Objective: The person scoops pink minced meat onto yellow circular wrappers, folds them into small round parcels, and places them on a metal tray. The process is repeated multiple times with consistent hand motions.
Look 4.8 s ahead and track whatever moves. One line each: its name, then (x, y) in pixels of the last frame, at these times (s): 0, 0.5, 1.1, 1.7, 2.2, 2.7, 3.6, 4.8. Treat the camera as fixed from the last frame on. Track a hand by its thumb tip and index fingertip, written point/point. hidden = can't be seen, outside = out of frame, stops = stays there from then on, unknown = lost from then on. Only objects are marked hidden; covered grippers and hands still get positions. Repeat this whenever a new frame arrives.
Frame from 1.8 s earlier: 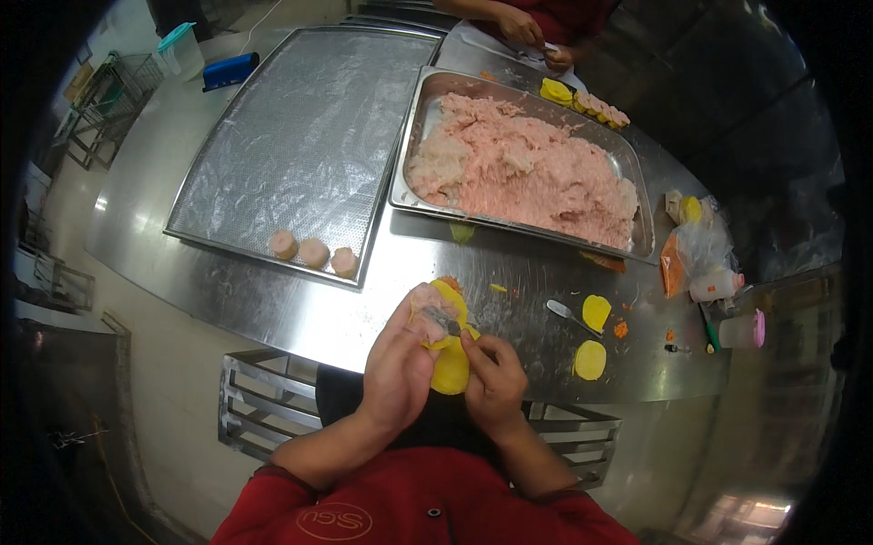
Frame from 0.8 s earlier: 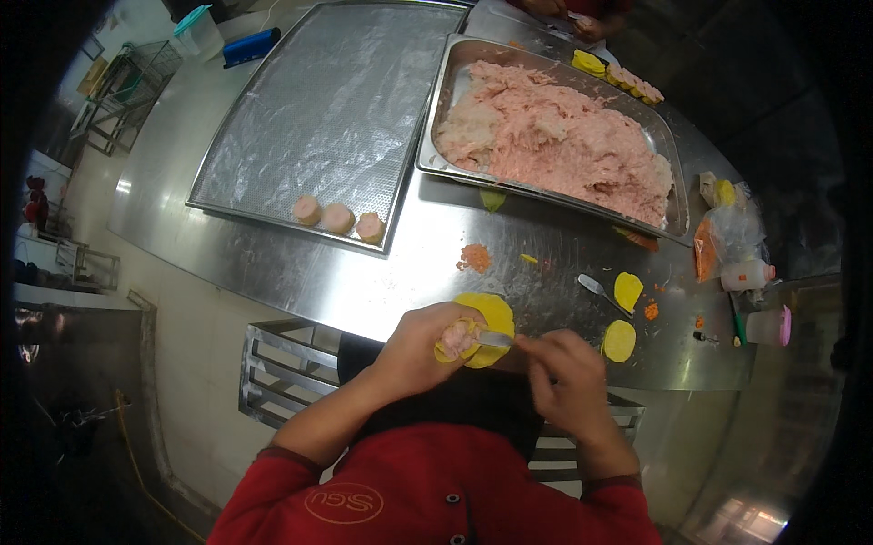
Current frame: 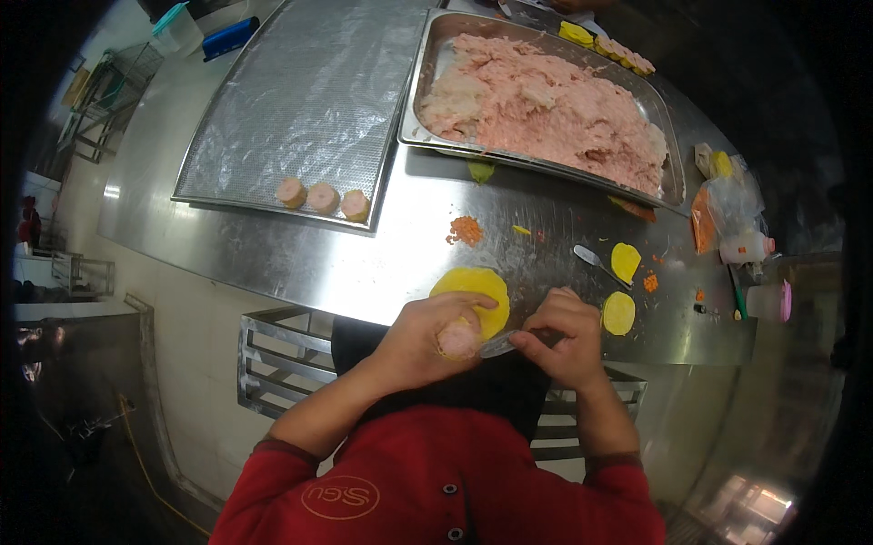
small metal spatula: (505, 342) (503, 329) (489, 337) (495, 323) (476, 349) (479, 348) (473, 347) (470, 343)
yellow wrapper dumpling with pink meat: (458, 339) (461, 336) (449, 350) (453, 344) (457, 352) (461, 353) (469, 358) (461, 354)
left hand: (482, 350)/(485, 323) (484, 358)/(480, 326) (476, 362)/(470, 346) (479, 358)/(480, 329) (484, 363)/(475, 351) (488, 363)/(477, 350) (486, 366)/(477, 354) (481, 362)/(476, 342)
right hand: (509, 339)/(532, 335) (507, 327)/(530, 322) (491, 332)/(516, 326) (501, 318)/(524, 320) (488, 342)/(513, 333) (489, 338)/(515, 335) (487, 348)/(508, 339) (484, 332)/(499, 334)

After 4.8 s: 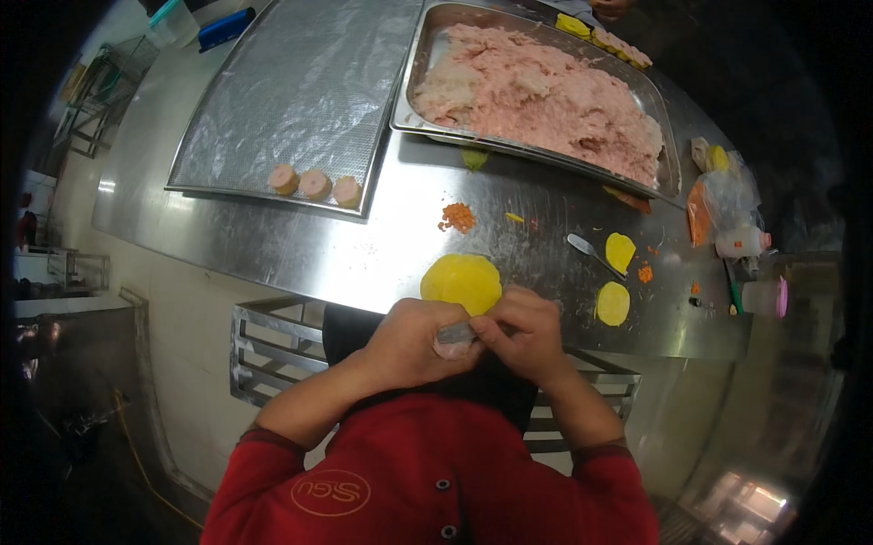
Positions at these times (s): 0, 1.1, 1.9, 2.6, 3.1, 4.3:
small metal spatula: (462, 331) (497, 346) (460, 329) (509, 121) (473, 81) (471, 305)
yellow wrapper dumpling with pink meat: (453, 342) (453, 339) (450, 341) (394, 292) (396, 295) (437, 314)
left hand: (473, 350)/(468, 330) (480, 361)/(480, 336) (469, 347)/(470, 324) (422, 297)/(408, 285) (419, 298)/(408, 287) (471, 326)/(462, 311)
right hand: (476, 320)/(492, 322) (498, 334)/(514, 326) (472, 320)/(488, 320) (530, 134)/(529, 125) (491, 86)/(488, 84) (508, 304)/(481, 288)

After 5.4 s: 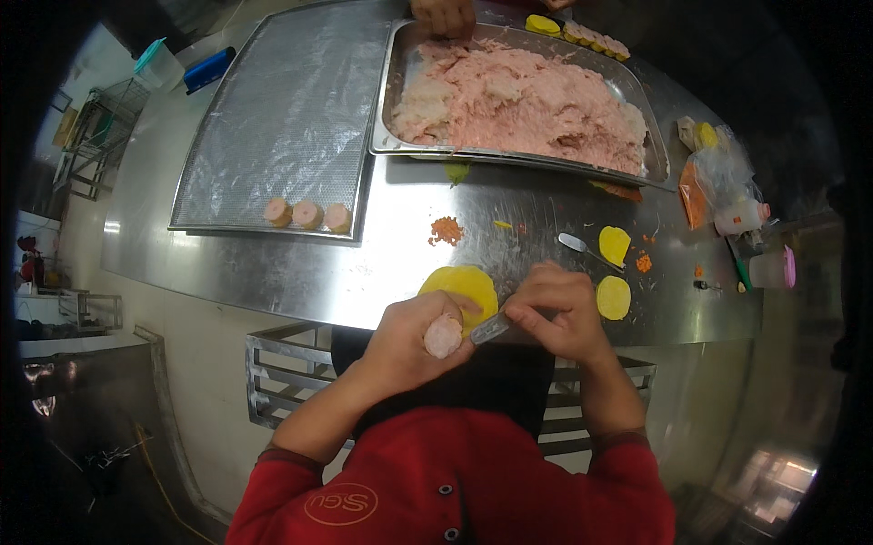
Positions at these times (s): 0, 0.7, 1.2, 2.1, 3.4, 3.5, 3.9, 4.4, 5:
small metal spatula: (496, 324) (478, 316) (510, 331) (481, 345) (488, 220) (492, 232) (485, 224) (485, 228) (480, 267)
yellow wrapper dumpling with pink meat: (443, 337) (438, 342) (460, 338) (452, 352) (402, 318) (406, 315) (415, 314) (421, 314) (429, 314)
left hand: (470, 342)/(466, 317) (472, 343)/(460, 332) (479, 345)/(477, 316) (481, 356)/(472, 341) (428, 322)/(416, 309) (433, 318)/(420, 307) (440, 318)/(427, 313) unknown
right hand: (508, 319)/(507, 310) (478, 315)/(488, 308) (518, 326)/(523, 316) (485, 333)/(499, 323) (501, 233)/(497, 222) (503, 240)/(497, 230) (501, 232)/(497, 220) (503, 236)/(499, 224) (498, 278)/(489, 269)

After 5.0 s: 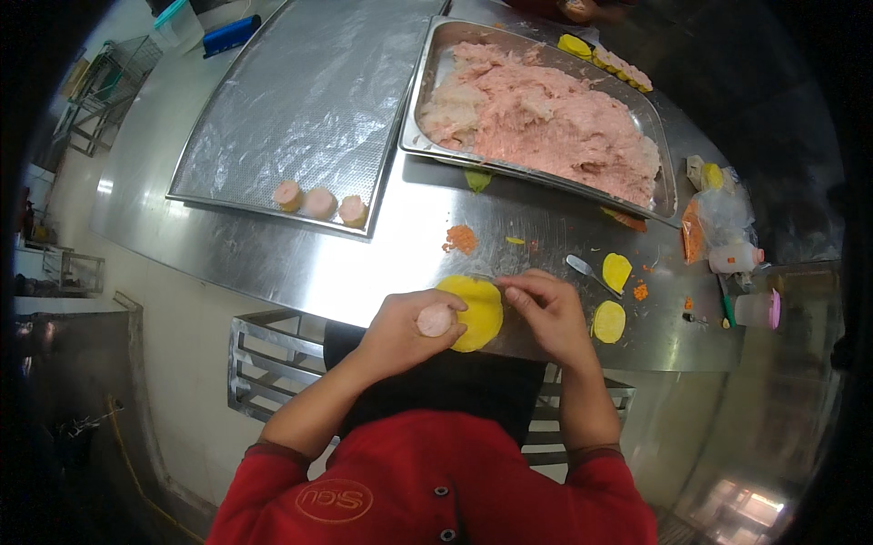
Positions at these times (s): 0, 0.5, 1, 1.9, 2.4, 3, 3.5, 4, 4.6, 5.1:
small metal spatula: (491, 279) (482, 319) (489, 335) (507, 322) (475, 334) (494, 307) (535, 301) stops
yellow wrapper dumpling with pink meat: (435, 320) (444, 334) (447, 340) (454, 328) (447, 348) (433, 331) (367, 297) (369, 293) (370, 297) (370, 289)
left hand: (463, 329)/(453, 316) (476, 348)/(469, 330) (474, 351)/(466, 338) (472, 350)/(478, 306) (471, 357)/(464, 343) (458, 341)/(460, 313) (379, 317)/(386, 284) (370, 309)/(376, 279) stops
right hand: (508, 292)/(499, 282) (512, 327)/(495, 305) (518, 335)/(496, 319) (519, 324)/(513, 308) (484, 328)/(492, 316) (507, 302)/(513, 299) (546, 297)/(550, 298) stops

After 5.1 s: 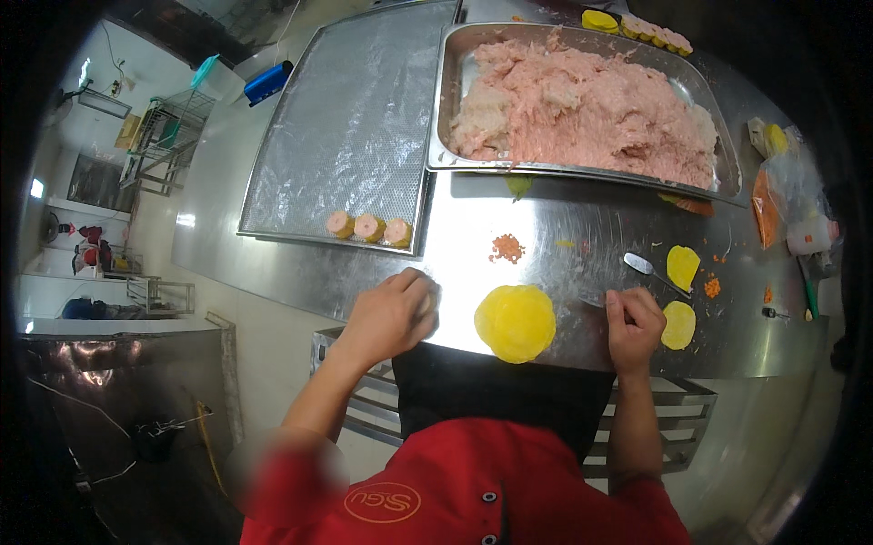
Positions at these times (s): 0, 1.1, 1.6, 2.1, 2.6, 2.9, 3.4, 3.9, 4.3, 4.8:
small metal spatula: (597, 300) (615, 291) (616, 289) (613, 288) (608, 288) (577, 256) (573, 257) (575, 256) (577, 255) (594, 264)
yellow wrapper dumpling with pink meat: (426, 304) (312, 228) (324, 219) (325, 221) hidden hidden hidden hidden hidden hidden
round yellow wrapper: hidden hidden hidden hidden hidden hidden (512, 310) (509, 306) (484, 268) (476, 308)
left hand: (428, 319)/(428, 289) (325, 239)/(321, 218) (332, 225)/(328, 214) (333, 226)/(334, 213) (340, 250)/(331, 216) (492, 333)/(507, 316) (504, 333)/(517, 317) (500, 314)/(502, 307) (464, 258)/(497, 245) (460, 290)/(490, 282)
right hand: (610, 296)/(613, 301) (626, 290)/(626, 298) (626, 288)/(627, 297) (624, 288)/(625, 298) (605, 294)/(611, 286) (585, 276)/(591, 267) (585, 276)/(588, 271) (584, 278)/(586, 271) (587, 276)/(589, 269) (601, 284)/(604, 270)

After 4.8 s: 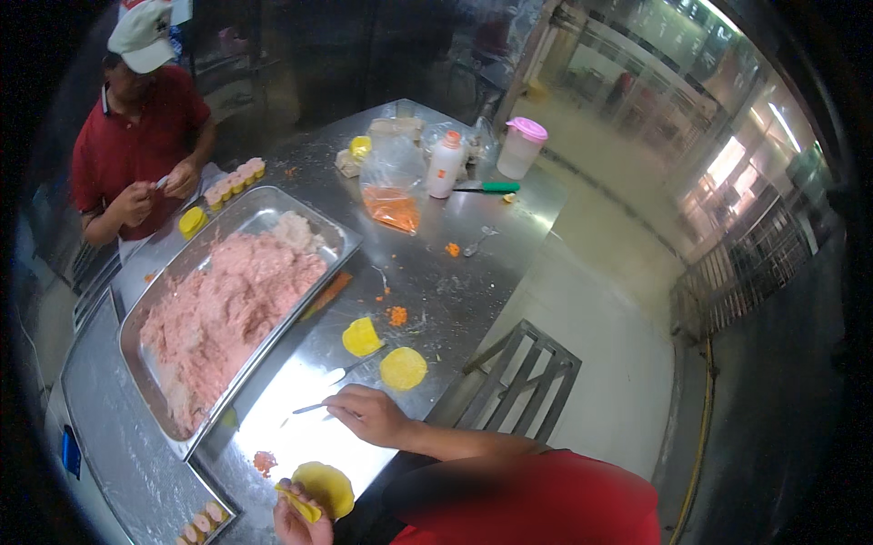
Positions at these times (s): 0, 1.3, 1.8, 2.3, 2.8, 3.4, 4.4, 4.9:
small metal spatula: (315, 406) (216, 324) (245, 328) (224, 340) (255, 357) (253, 439) (320, 502) (325, 505)
round yellow wrapper: (299, 503) (291, 507) (295, 511) (296, 511) (299, 503) (248, 473) (313, 512) (319, 516)
left hand: (279, 503)/(285, 481) (286, 506)/(288, 487) (292, 504)/(290, 492) (295, 504)/(292, 497) (289, 499)/(292, 485) (228, 486)/(225, 446) (331, 507)/(301, 494) (335, 511)/(312, 499)
right hand: (333, 410)/(325, 401) (235, 318)/(222, 315) (256, 320)/(247, 320) (235, 328)/(225, 328) (255, 354)/(254, 349) (278, 454)/(260, 440) (357, 493)/(316, 501) (362, 482)/(324, 496)

